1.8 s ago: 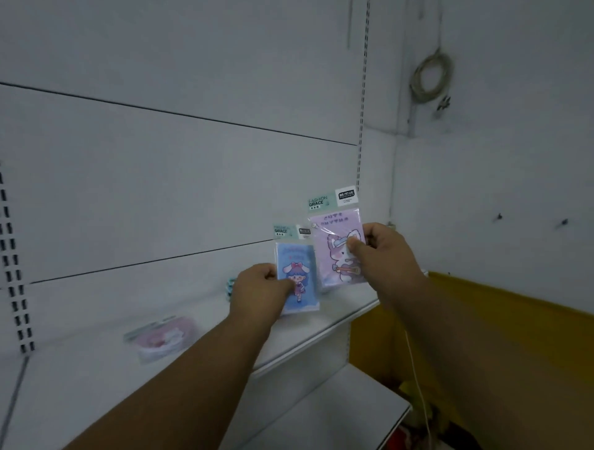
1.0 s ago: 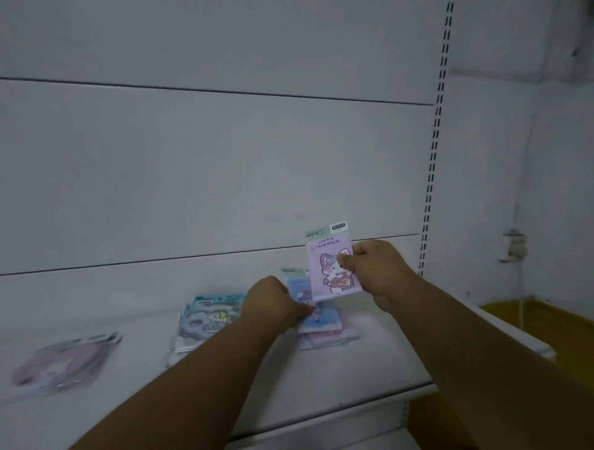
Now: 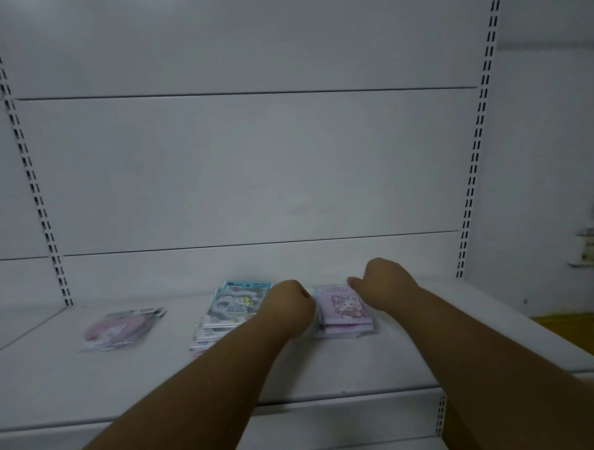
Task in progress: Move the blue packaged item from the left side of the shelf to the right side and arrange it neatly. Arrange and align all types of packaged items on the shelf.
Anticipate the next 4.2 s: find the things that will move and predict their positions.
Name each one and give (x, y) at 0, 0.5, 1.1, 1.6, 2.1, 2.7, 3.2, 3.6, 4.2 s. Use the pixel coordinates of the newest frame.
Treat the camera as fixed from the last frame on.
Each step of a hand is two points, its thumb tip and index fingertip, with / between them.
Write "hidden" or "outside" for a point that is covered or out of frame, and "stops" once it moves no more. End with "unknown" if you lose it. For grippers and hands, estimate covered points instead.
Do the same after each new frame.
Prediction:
purple cartoon cat packet: (343, 304) (335, 303) (353, 300) (346, 286) (343, 286) (342, 293) (341, 294) (341, 301) (344, 300)
stack of pastel purple packets: (343, 329) (340, 330) (358, 324) (347, 295) (344, 293) (342, 301) (342, 302) (343, 317) (346, 316)
left hand: (308, 299)/(308, 306) (330, 309)/(317, 298) (341, 302)/(343, 299) (337, 300)/(338, 266) (332, 267)/(328, 248) (328, 271)/(330, 267) (331, 298)/(329, 280) (329, 294)/(324, 301) (342, 319)/(319, 323)
right hand: (350, 277)/(370, 288) (340, 297)/(356, 305) (355, 285)/(365, 293) (349, 278)/(360, 262) (345, 259)/(351, 254) (350, 267)/(345, 268) (350, 287)/(345, 277) (344, 287)/(350, 299) (350, 313)/(383, 323)

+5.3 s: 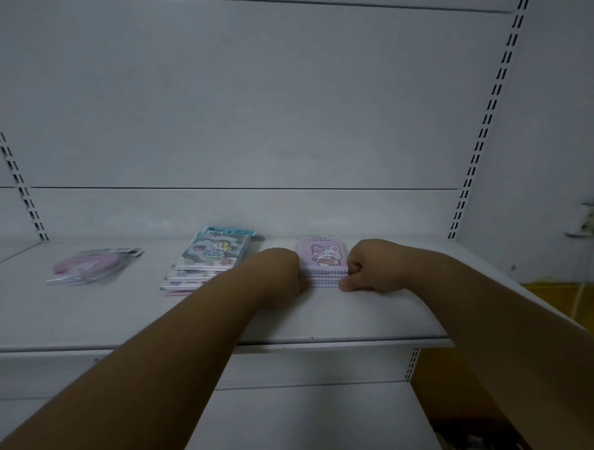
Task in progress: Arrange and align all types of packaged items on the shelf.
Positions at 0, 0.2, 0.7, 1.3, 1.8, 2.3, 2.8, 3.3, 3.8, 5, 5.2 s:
stack of teal-topped unicorn packets: (208, 258) (208, 258) (208, 258) (208, 258) (208, 258) (199, 259) (197, 231) (200, 234) (195, 258) (183, 262) (185, 262)
left hand: (306, 275)/(294, 275) (300, 271)/(290, 277) (309, 265)/(288, 275) (311, 262)/(286, 271) (196, 233)/(186, 237) (193, 255)/(182, 256) (189, 249)/(188, 225) (198, 258)/(203, 243) (185, 258)/(179, 265) (170, 279)/(163, 280) (171, 278)/(164, 279)
right hand: (339, 283)/(365, 281) (344, 278)/(365, 281) (340, 271)/(359, 278) (338, 262)/(363, 261) (225, 242)/(241, 248) (218, 254)/(227, 262) (214, 233)/(224, 223) (221, 250)/(217, 244) (216, 257)/(217, 262) (212, 273)/(229, 282) (213, 276)/(228, 284)

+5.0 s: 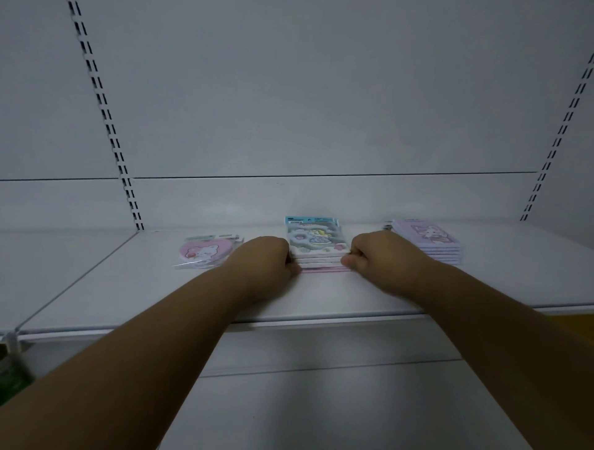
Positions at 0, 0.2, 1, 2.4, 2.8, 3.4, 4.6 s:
stack of teal-topped unicorn packets: (317, 243) (318, 243) (317, 242) (317, 243) (317, 243) (330, 239) (330, 239)
left hand: (302, 260)/(288, 262) (302, 259)/(288, 261) (308, 254)/(282, 261) (307, 262)/(287, 263) (306, 263)/(285, 261) (199, 238)/(187, 242) (190, 246)/(181, 245)
right hand: (341, 254)/(357, 261) (341, 256)/(355, 264) (345, 247)/(358, 254) (343, 234)/(355, 257) (340, 234)/(354, 255) (228, 222)/(240, 233) (222, 246)/(232, 252)

